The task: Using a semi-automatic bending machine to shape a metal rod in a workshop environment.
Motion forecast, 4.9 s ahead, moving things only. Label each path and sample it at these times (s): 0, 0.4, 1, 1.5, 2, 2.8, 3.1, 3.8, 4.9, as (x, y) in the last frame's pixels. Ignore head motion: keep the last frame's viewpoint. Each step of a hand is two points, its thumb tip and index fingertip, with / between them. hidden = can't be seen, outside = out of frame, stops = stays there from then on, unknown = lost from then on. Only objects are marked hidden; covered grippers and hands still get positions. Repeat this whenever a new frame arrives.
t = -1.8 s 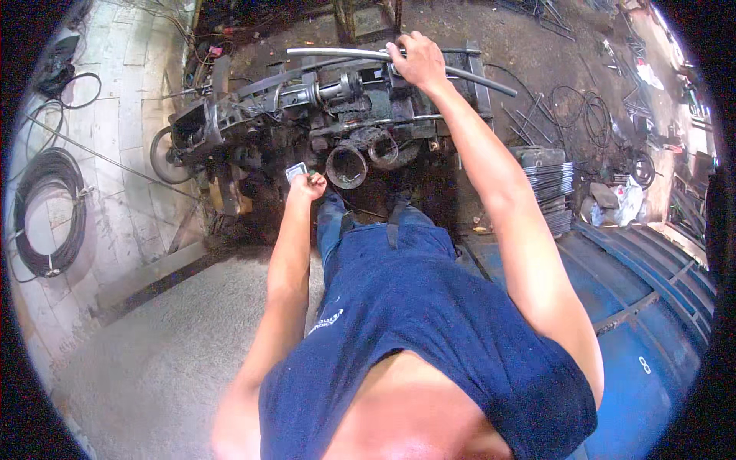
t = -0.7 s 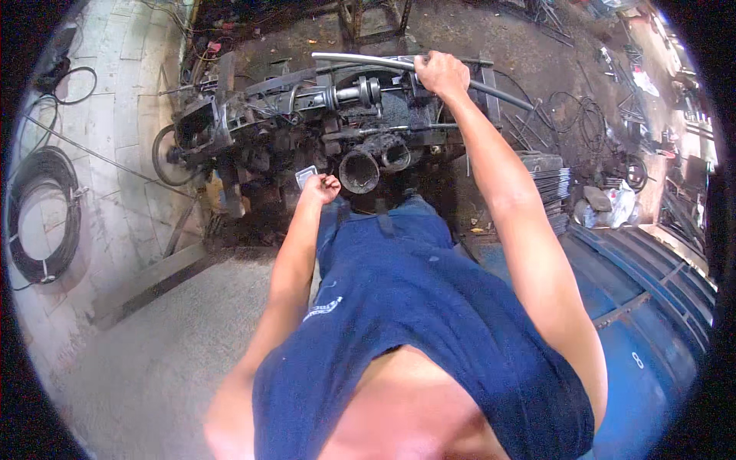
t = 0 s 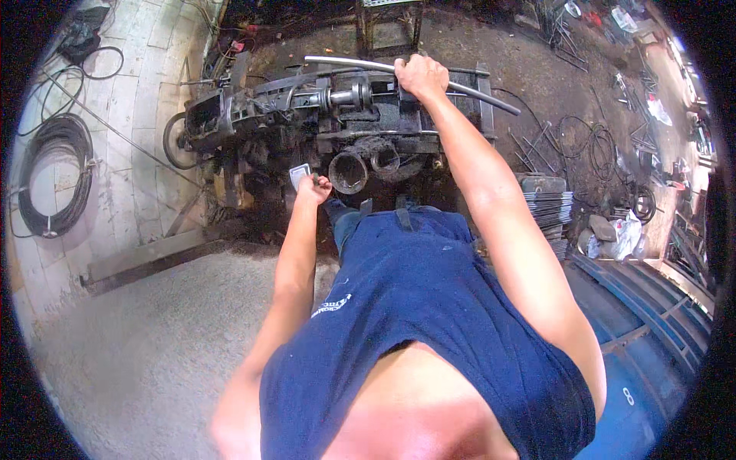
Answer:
right hand: (400, 60)/(414, 70) (404, 60)/(418, 70) (408, 60)/(422, 70) (407, 60)/(422, 71) (409, 61)/(424, 70) (411, 60)/(427, 71) (410, 60)/(427, 70) (413, 60)/(428, 71) (416, 60)/(432, 70)

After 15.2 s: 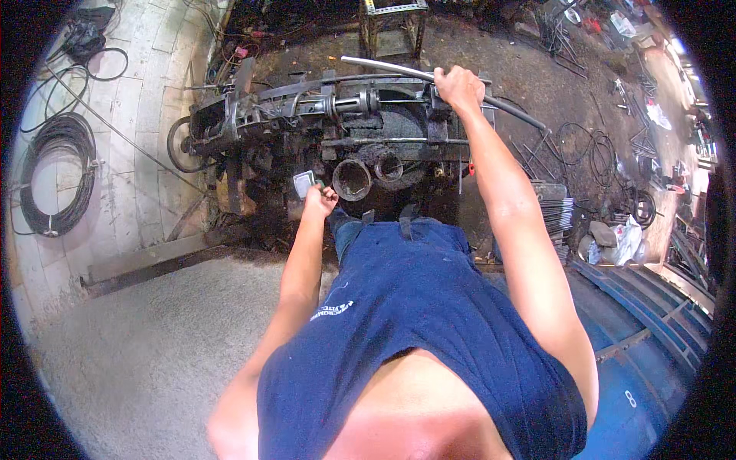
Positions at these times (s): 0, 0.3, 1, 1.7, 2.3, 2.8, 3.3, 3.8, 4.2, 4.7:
green lever handle: (320, 184) (319, 185) (319, 185) (320, 184) (319, 185) (319, 185) (319, 185) (319, 185) (326, 196) (333, 203)
left hand: (318, 183)/(323, 188) (319, 184)/(323, 187) (318, 184)/(324, 188) (318, 184)/(323, 188) (319, 183)/(322, 188) (319, 184)/(323, 188) (318, 184)/(323, 188) (319, 183)/(323, 189) (334, 205)/(338, 208) (342, 214)/(333, 214)
right hand: (440, 70)/(455, 79) (442, 70)/(456, 80) (444, 70)/(458, 80) (442, 69)/(458, 79) (444, 69)/(460, 80) (443, 69)/(460, 80) (445, 69)/(460, 80) (452, 71)/(466, 79) (460, 70)/(473, 84) (452, 76)/(475, 97)

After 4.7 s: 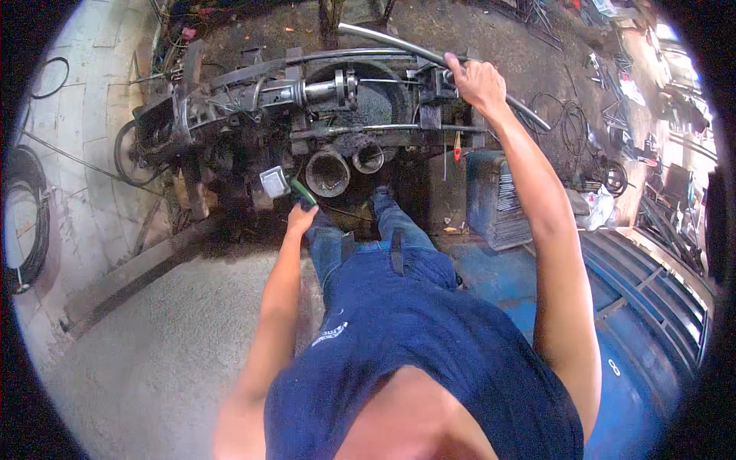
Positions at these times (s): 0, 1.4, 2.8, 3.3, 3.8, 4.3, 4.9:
long steel handle bar: (453, 64) (464, 80) (473, 78) (481, 74) (469, 69) stops
thin metal rod: (416, 84) (416, 84) (416, 84) (416, 84) (460, 85) (503, 106) (464, 145)
left hand: (314, 205)/(304, 204) (430, 106)/(388, 109) (276, 182)/(291, 183) (273, 198)/(288, 198) (265, 208)/(276, 208) (270, 205)/(279, 206) (299, 157)/(306, 161)
right hand: (447, 58)/(468, 79) (537, 56)/(538, 66) (503, 72)/(522, 58) (502, 90)/(498, 68) (461, 88)/(459, 83) (500, 103)/(496, 99) (484, 178)/(484, 172)

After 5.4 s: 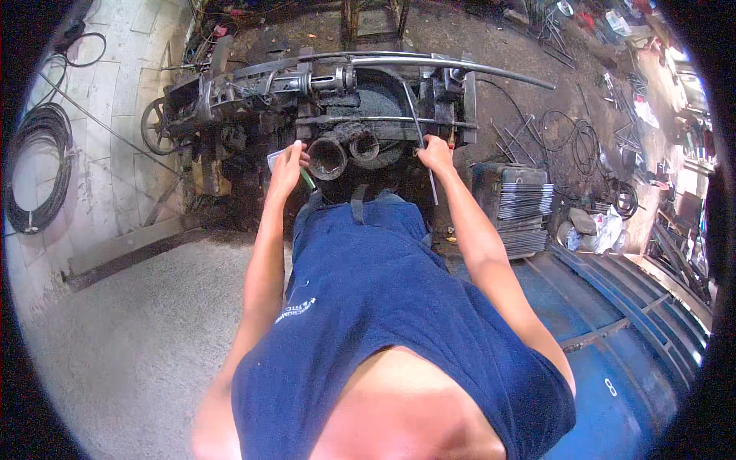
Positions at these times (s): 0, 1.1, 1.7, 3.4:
thin metal rod: (421, 140) (411, 136) (383, 114) (465, 53)
left hand: (297, 141)/(305, 149) (301, 139)/(310, 145) (247, 88)/(296, 72) (290, 55)/(355, 40)
right hand: (424, 149)/(423, 141) (414, 138)/(417, 138) (397, 133)/(395, 127) (484, 47)/(477, 38)

